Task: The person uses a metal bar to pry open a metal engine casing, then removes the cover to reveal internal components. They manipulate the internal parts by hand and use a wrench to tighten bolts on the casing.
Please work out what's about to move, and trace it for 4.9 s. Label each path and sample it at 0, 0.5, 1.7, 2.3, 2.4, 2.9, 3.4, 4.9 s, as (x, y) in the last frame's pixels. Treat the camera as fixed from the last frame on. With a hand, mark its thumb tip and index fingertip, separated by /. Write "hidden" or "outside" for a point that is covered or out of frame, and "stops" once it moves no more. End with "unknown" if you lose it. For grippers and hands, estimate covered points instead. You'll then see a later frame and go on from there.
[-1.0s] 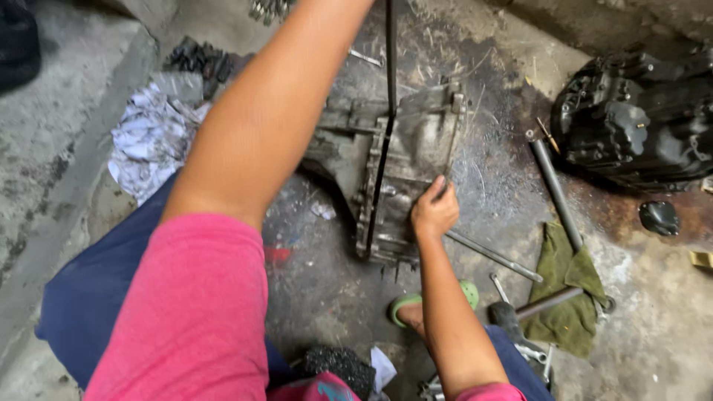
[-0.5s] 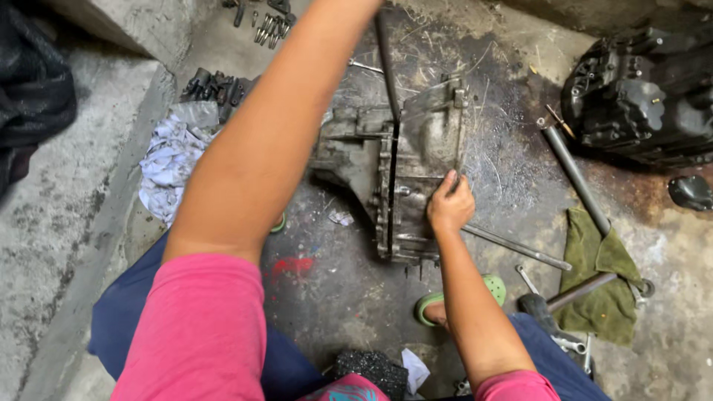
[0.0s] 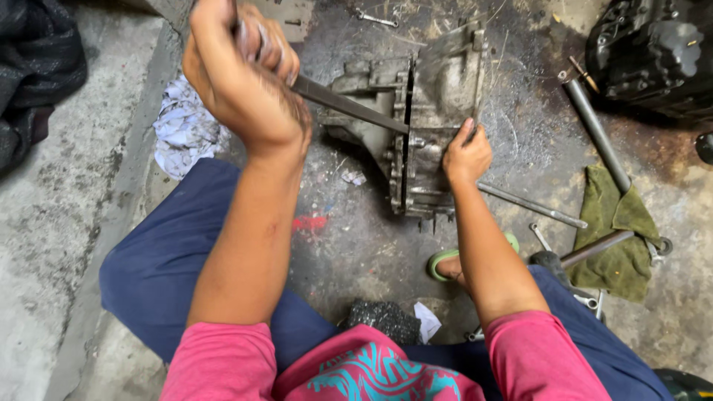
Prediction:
long flat metal pry bar: hidden (301, 141) (319, 213) (296, 194) (296, 194) (306, 179) (294, 162) (294, 137)
right hand: (468, 120)/(471, 129) (463, 113)/(469, 119) (465, 110)/(468, 118) (464, 115)/(467, 124) (465, 116)/(466, 125) (465, 120)/(467, 129) (462, 118)/(465, 128) (453, 125)/(456, 136)

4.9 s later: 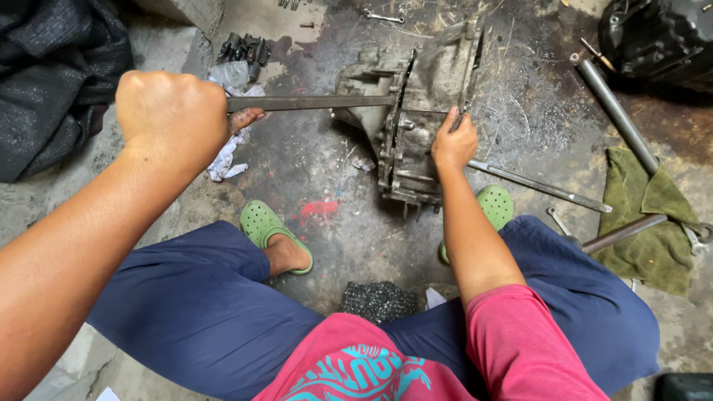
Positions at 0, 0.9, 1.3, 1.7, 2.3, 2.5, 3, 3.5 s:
long flat metal pry bar: (292, 102) (298, 115) (294, 116) (303, 104) (339, 80) (328, 87) (309, 98) (318, 107)
left hand: (262, 123)/(201, 118) (248, 133)/(204, 131) (256, 135)/(209, 133) (274, 124)/(232, 121) (288, 60)/(284, 57) (302, 91)/(273, 79) (272, 112)/(218, 103) (286, 111)/(258, 111)

